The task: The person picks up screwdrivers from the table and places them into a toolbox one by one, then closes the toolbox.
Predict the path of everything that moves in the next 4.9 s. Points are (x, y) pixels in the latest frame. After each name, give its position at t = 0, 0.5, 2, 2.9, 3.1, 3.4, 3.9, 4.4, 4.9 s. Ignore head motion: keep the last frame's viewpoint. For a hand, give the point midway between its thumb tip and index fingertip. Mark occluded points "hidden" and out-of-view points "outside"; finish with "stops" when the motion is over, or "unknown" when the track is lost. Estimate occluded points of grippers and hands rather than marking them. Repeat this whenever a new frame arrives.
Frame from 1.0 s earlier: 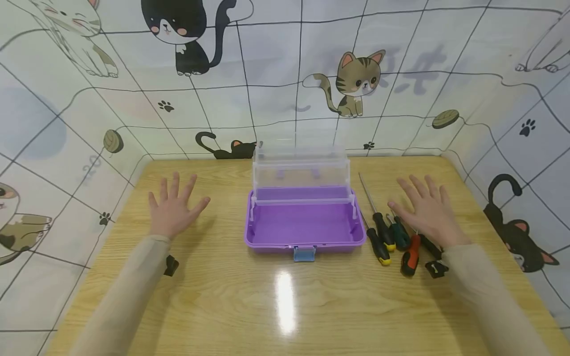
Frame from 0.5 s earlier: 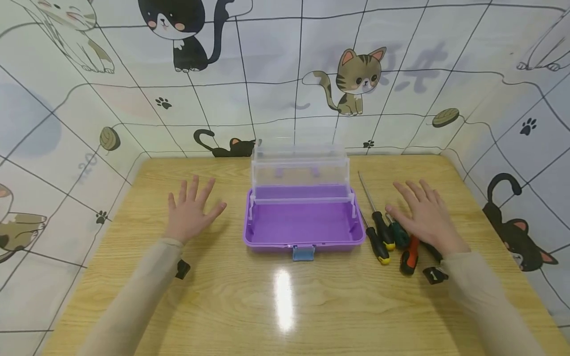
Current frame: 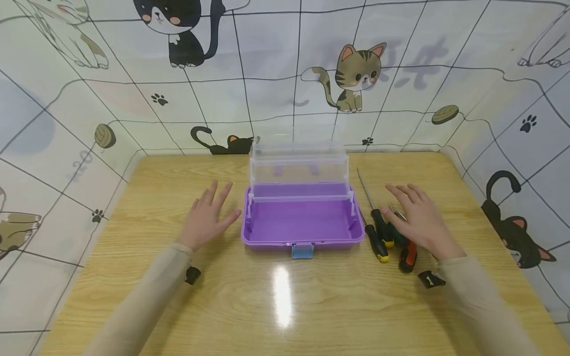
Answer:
black and yellow screwdriver: (369, 229) (369, 229) (369, 229) (368, 229) (366, 229) (366, 229) (366, 226) (368, 224) (379, 218)
left hand: (238, 198) (252, 205) (260, 214) stops
right hand: (389, 198) (386, 204) (382, 235) (374, 239) (373, 238) (369, 238) (373, 233) (376, 232) (389, 227)

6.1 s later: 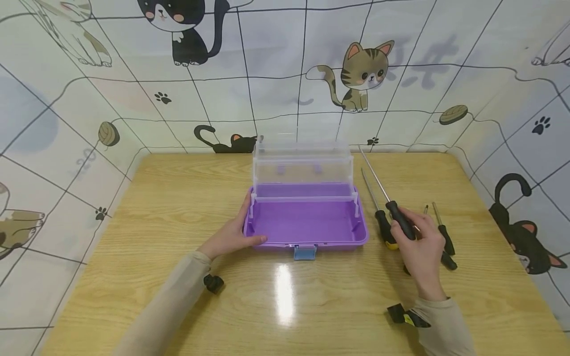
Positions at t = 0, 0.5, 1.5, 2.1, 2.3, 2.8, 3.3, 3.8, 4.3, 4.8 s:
black and yellow screwdriver: (391, 205) (384, 202) (370, 208) (362, 210) (359, 210) (349, 214) (337, 219) (333, 221) (325, 231) (321, 235)
right hand: (400, 216) (395, 214) (382, 221) (374, 223) (372, 223) (362, 224) (352, 226) (348, 227) (340, 236) (335, 238)

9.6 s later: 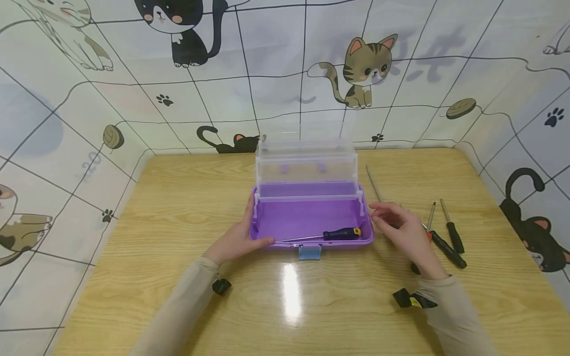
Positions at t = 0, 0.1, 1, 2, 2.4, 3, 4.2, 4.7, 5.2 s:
right hand: (376, 212) (379, 211) (392, 214) (383, 217) (382, 218) (382, 219) (386, 215) (392, 213) (394, 212)

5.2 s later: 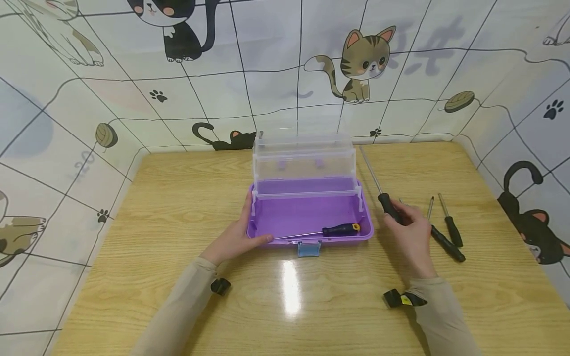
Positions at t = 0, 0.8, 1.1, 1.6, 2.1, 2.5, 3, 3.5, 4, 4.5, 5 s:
black and yellow screwdriver: (383, 197) (385, 195) (386, 193) (387, 190) (385, 189) (380, 191) (374, 194) (363, 198) (352, 199) (344, 201) (339, 212)
right hand: (393, 208) (394, 207) (397, 205) (398, 203) (398, 204) (392, 203) (386, 206) (376, 209) (367, 210) (360, 212) (355, 220)

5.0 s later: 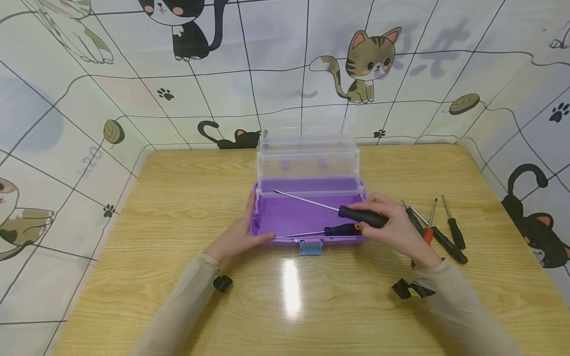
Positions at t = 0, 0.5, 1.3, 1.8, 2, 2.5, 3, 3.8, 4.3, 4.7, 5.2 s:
black and yellow screwdriver: (342, 211) (339, 215) (331, 218) (327, 218) (325, 217) (321, 215) (319, 200) stops
right hand: (358, 219) (356, 220) (346, 222) (343, 222) (341, 221) (337, 217) (342, 213) (352, 213) (361, 215) (368, 216) (378, 214)

